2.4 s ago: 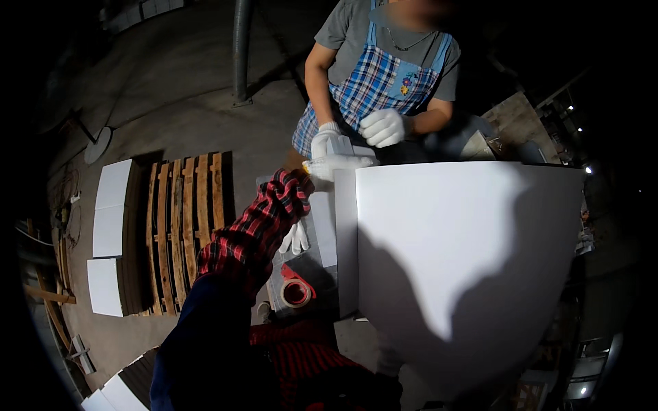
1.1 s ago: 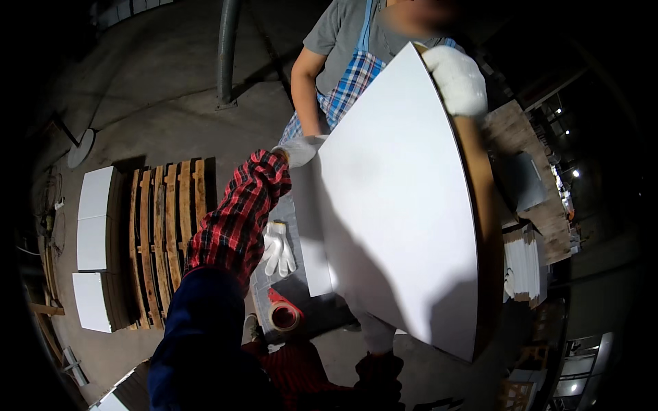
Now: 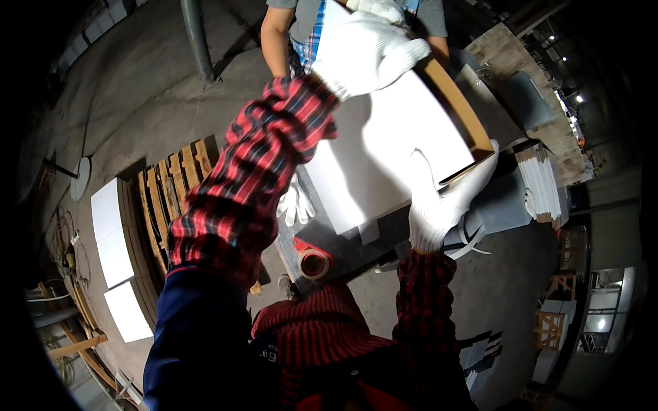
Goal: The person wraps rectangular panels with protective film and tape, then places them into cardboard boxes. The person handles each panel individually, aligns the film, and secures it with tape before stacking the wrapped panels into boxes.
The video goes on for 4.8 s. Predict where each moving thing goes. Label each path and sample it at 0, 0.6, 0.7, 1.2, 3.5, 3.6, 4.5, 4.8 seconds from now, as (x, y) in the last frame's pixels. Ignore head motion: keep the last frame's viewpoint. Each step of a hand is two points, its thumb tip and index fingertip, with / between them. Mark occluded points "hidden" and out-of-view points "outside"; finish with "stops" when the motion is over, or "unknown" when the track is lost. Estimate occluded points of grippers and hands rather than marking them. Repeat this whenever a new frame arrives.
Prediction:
white cardboard box: (386, 134) (382, 144) (372, 150) (360, 175) (349, 156) (346, 156) (352, 147) (346, 160)
left hand: (408, 53)/(421, 48) (402, 75)/(414, 71) (406, 107)/(419, 99) (370, 126)/(376, 122) (348, 137)/(318, 118) (342, 136)/(317, 118) (376, 180)/(382, 168) (385, 161)/(378, 173)
right hand: (412, 155)/(488, 136) (432, 154)/(441, 161) (423, 187)/(435, 194) (384, 192)/(394, 186) (374, 189)/(374, 177) (374, 190)/(376, 172) (352, 206)/(358, 184) (367, 228)/(382, 208)

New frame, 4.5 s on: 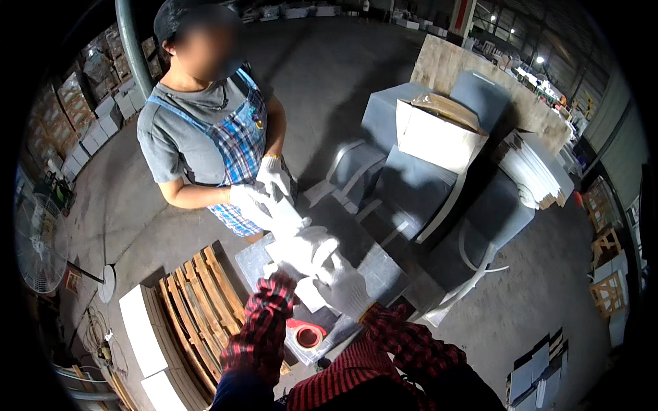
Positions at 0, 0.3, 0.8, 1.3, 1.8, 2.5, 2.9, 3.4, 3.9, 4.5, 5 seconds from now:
red tape dispenser with tape roll: (306, 334) (306, 334) (306, 334) (306, 337) (409, 330) (322, 252) (324, 256) (321, 263) (313, 260) (331, 246) (298, 258)
left hand: (328, 255)/(333, 243) (327, 238)/(331, 249) (325, 240)/(330, 251) (319, 240)/(324, 251) (321, 240)/(325, 248) (307, 227)/(318, 233) (335, 265)/(334, 234) (313, 232)/(314, 228) (306, 252)/(309, 230) (314, 216)/(352, 256) (306, 245)/(328, 247)
right hand: (316, 283)/(315, 263) (339, 298)/(353, 276) (312, 333)/(331, 312) (311, 335)/(316, 329) (411, 335)/(412, 323) (361, 258)/(368, 229) (363, 268)/(379, 241) (363, 274)/(377, 249) (371, 279)/(365, 250) (395, 257)/(381, 224) (365, 284)/(353, 251)

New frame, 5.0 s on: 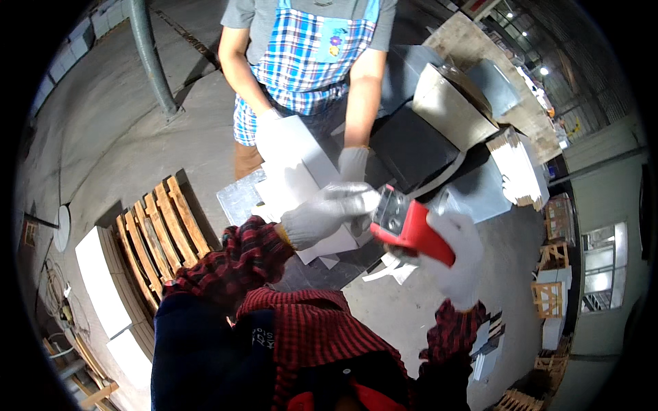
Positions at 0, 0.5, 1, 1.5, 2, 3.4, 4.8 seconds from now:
white cardboard box: (306, 185) (306, 185) (306, 185) (306, 185) (309, 205) (323, 206) (299, 206)
red tape dispenser with tape roll: (407, 229) (359, 220) (347, 211) (345, 210) (372, 255) (372, 324) (381, 232)
left hand: (374, 203)/(384, 205) (270, 113)/(274, 111) (283, 130)/(282, 131) (272, 137)/(277, 122) (282, 190)/(292, 162) (359, 243)/(365, 228) (343, 229)/(308, 196)
right hand: (426, 252)/(433, 221) (374, 241)/(378, 209) (358, 235)/(361, 196) (360, 232)/(360, 198) (384, 279)/(388, 245) (378, 322)/(379, 320) (342, 258)/(325, 264)

